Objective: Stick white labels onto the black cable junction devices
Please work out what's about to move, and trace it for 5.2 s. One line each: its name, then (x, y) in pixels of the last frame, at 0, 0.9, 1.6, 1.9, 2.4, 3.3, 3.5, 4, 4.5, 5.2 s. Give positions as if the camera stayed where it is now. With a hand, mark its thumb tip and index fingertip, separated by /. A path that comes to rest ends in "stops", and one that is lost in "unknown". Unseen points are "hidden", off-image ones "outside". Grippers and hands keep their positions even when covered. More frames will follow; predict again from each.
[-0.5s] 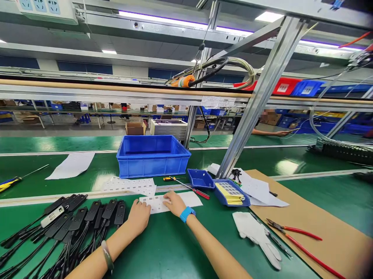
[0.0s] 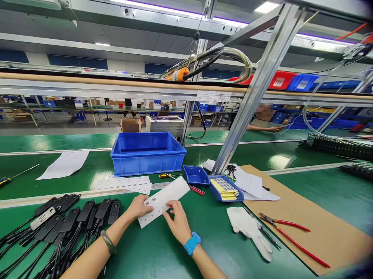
white label backing strip: (164, 201) (176, 202) (167, 199) (157, 203) stops
black cable junction device: (114, 214) (114, 214) (114, 214) (114, 214) (116, 209) (165, 220) (166, 222) (167, 226) stops
white label sticker: hidden hidden hidden (156, 210) (169, 208) (174, 212) (172, 216) (169, 219) (170, 219) (165, 218)
left hand: (155, 209)/(152, 206) (169, 210)/(171, 211) (146, 187)/(146, 187) (153, 214)/(157, 211) (124, 217)/(121, 205) (169, 224)/(168, 213) (169, 229)/(167, 214) (171, 226)/(169, 215) (172, 223)/(171, 215) (163, 214)/(166, 215)
right hand: (166, 211)/(165, 205) (169, 212)/(170, 219) (164, 206)/(160, 213) (167, 202)/(164, 209) (178, 203)/(176, 206) (180, 201)/(180, 206) (173, 205)/(176, 209) (170, 209)/(172, 211) (171, 209)/(174, 212) (164, 219)/(167, 204)

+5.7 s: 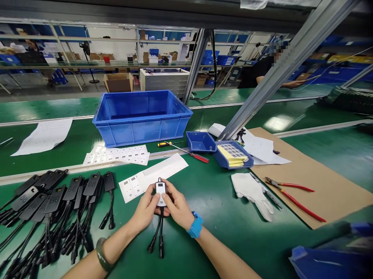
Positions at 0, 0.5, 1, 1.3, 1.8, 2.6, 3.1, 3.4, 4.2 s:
white label backing strip: (153, 176) (154, 175) (169, 180) (168, 180) (184, 180) stops
black cable junction device: (161, 201) (204, 175) (227, 182) stops
black cable junction device: (110, 187) (110, 187) (110, 187) (110, 187) (110, 187) (156, 202) (162, 207) stops
white label sticker: (161, 194) (203, 173) (224, 176) stops
white label sticker: hidden hidden hidden hidden (154, 176) (167, 186) (164, 201) stops
left hand: (163, 192)/(164, 186) (168, 201)/(164, 181) (171, 210)/(170, 190) (173, 210)/(171, 192) (126, 188)/(128, 181) (162, 207)/(161, 195) (165, 215)/(165, 195) (165, 212)/(166, 194) (168, 213)/(167, 196)
right hand: (164, 193)/(160, 179) (198, 183)/(194, 171) (138, 183)/(141, 173) (140, 184)/(142, 178) (163, 180)/(165, 179) (176, 185)/(178, 186) (166, 191)/(168, 192) stops

